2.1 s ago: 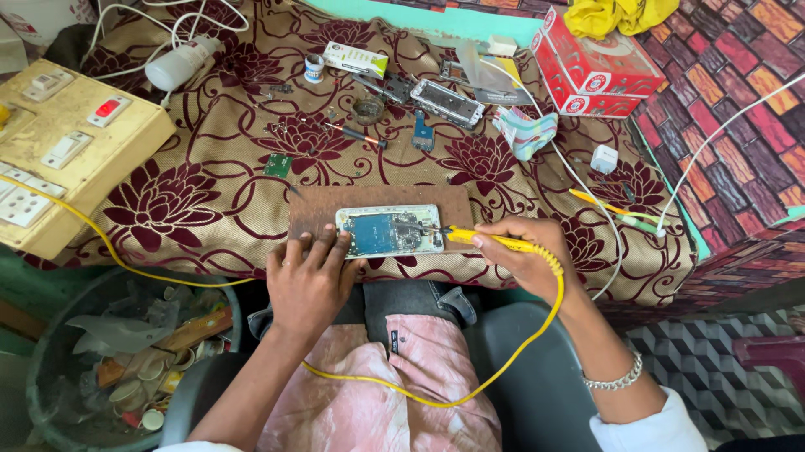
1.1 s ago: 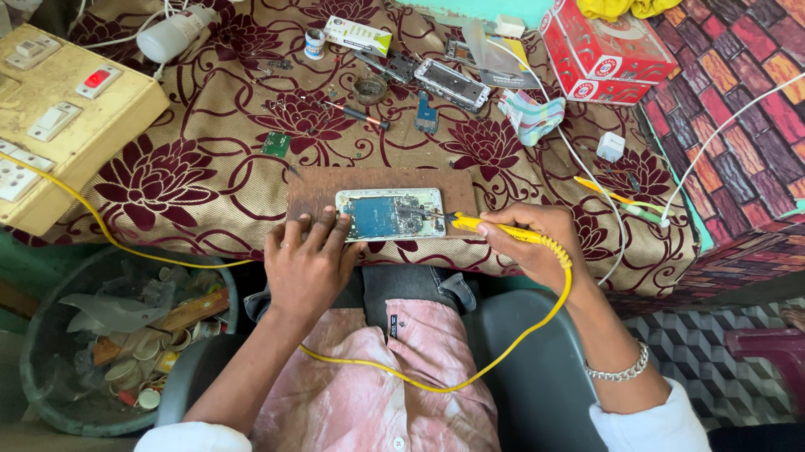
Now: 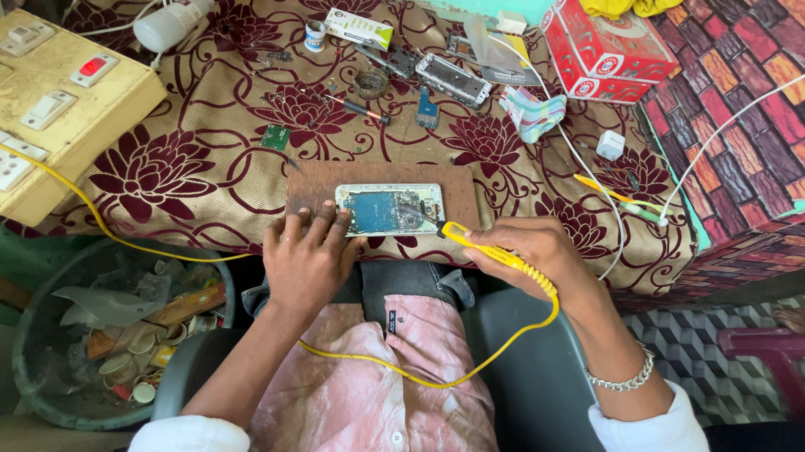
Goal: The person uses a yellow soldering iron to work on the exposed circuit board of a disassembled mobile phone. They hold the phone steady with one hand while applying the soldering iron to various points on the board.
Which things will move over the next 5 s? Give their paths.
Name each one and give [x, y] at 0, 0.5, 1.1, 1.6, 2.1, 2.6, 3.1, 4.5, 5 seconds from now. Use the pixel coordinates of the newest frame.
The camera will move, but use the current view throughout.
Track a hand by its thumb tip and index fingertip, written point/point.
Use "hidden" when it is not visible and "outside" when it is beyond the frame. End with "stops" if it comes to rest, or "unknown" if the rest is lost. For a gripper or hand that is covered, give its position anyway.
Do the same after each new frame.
yellow soldering iron: [475, 244] [468, 246] [466, 249] [462, 245] [464, 235] [465, 234] [493, 219] [515, 206] [504, 204]
left hand: [362, 237]/[342, 209] [359, 236]/[341, 210] [358, 235]/[339, 207] [349, 236]/[341, 208] [342, 238]/[344, 209] [344, 238]/[343, 208] [348, 235]/[341, 209] stops
right hand: [472, 258]/[470, 239] [465, 263]/[462, 242] [464, 264]/[462, 243] [461, 260]/[462, 241] [462, 243]/[468, 231] [459, 244]/[466, 232] [500, 223]/[506, 218] [536, 194]/[519, 211] [519, 196]/[513, 214]

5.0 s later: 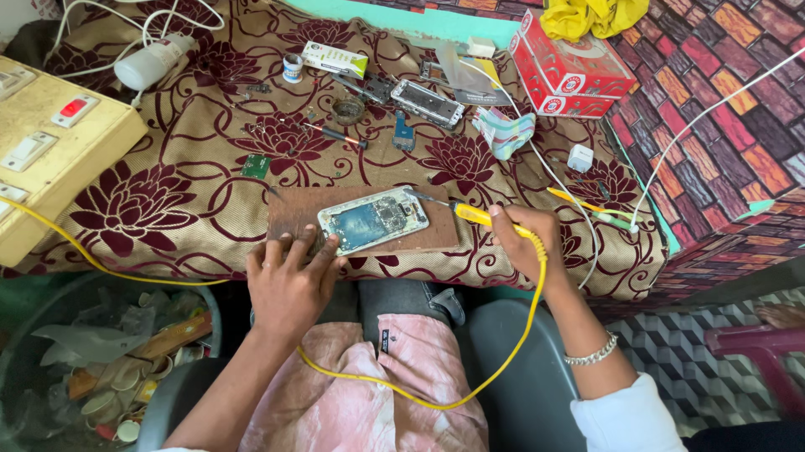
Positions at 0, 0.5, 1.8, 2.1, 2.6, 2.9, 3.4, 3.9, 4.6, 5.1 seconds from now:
yellow soldering iron: [483, 218] [478, 222] [472, 235] [470, 238] [474, 233] [469, 235] [469, 238] [471, 236] [473, 232] [464, 240]
right hand: [496, 211]/[492, 227] [486, 213]/[502, 232] [480, 229]/[498, 244] [476, 232]/[500, 247] [480, 228]/[498, 241] [474, 229]/[492, 244] [473, 232]/[490, 245] [475, 231]/[490, 243] [479, 227]/[491, 238] [468, 238]/[479, 241]

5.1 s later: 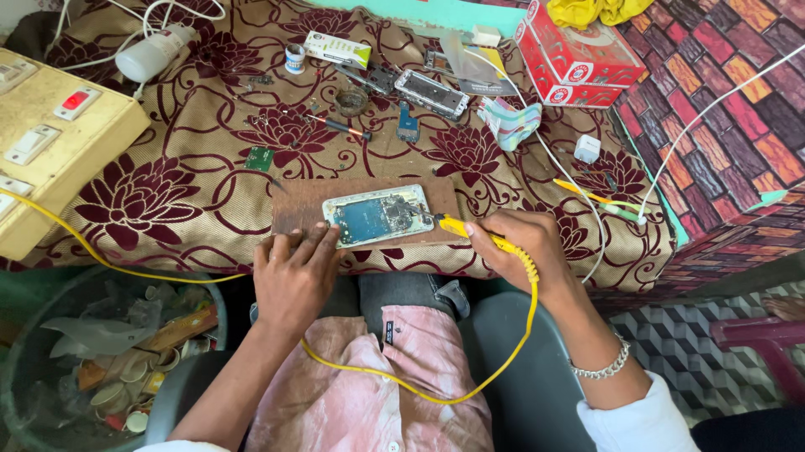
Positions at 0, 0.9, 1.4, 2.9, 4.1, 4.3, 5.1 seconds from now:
right hand: [472, 228]/[483, 232] [475, 226]/[492, 238] [479, 224]/[494, 237] [475, 220]/[487, 230] [455, 238]/[469, 242] [456, 238]/[469, 242] [469, 229]/[478, 235]

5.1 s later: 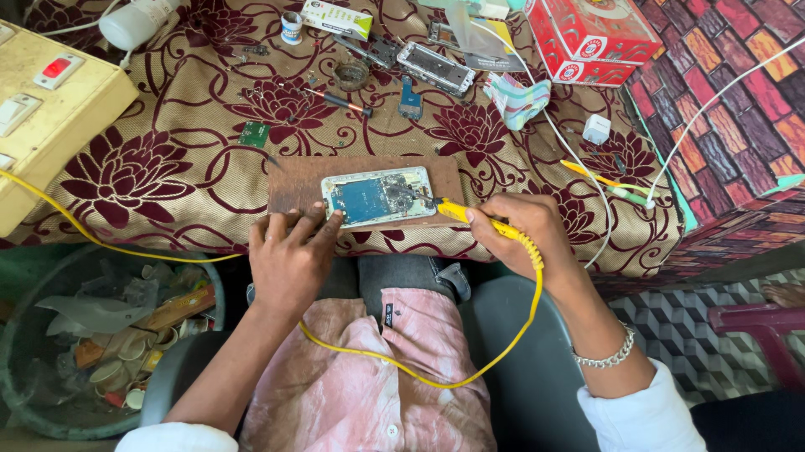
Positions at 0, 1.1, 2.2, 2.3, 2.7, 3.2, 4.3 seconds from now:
yellow soldering iron: [467, 215] [464, 217] [442, 249] [439, 247] [440, 252] [438, 252] [418, 264]
left hand: [325, 239]/[337, 213] [325, 240]/[337, 214] [344, 231]/[330, 215] [342, 229]/[328, 212] [343, 229]/[328, 213] [348, 231]/[327, 215] [354, 229]/[326, 225]
right hand: [473, 215]/[482, 221] [471, 217]/[483, 224] [437, 251]/[459, 255] [434, 253]/[455, 255] [437, 259]/[454, 260] [434, 260]/[452, 260] [413, 279]/[437, 281]

